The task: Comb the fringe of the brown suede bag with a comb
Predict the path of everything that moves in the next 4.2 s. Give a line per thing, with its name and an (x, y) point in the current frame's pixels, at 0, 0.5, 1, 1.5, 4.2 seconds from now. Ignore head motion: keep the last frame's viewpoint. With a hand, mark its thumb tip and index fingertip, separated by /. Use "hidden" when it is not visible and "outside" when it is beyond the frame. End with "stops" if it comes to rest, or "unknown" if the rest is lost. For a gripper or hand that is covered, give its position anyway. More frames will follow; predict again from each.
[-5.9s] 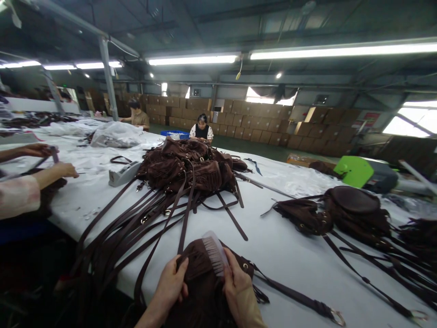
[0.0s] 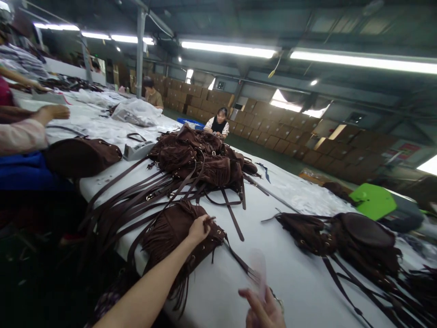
pale pink plastic comb: hidden (219, 234) (243, 241) (213, 257) (211, 258)
brown suede fringed bag: (181, 241) (181, 244) (179, 237) (177, 238) (209, 255)
left hand: (213, 221)/(211, 223) (192, 213)/(193, 209) (215, 229)/(212, 234) (228, 228)/(230, 222) (186, 260)/(177, 268)

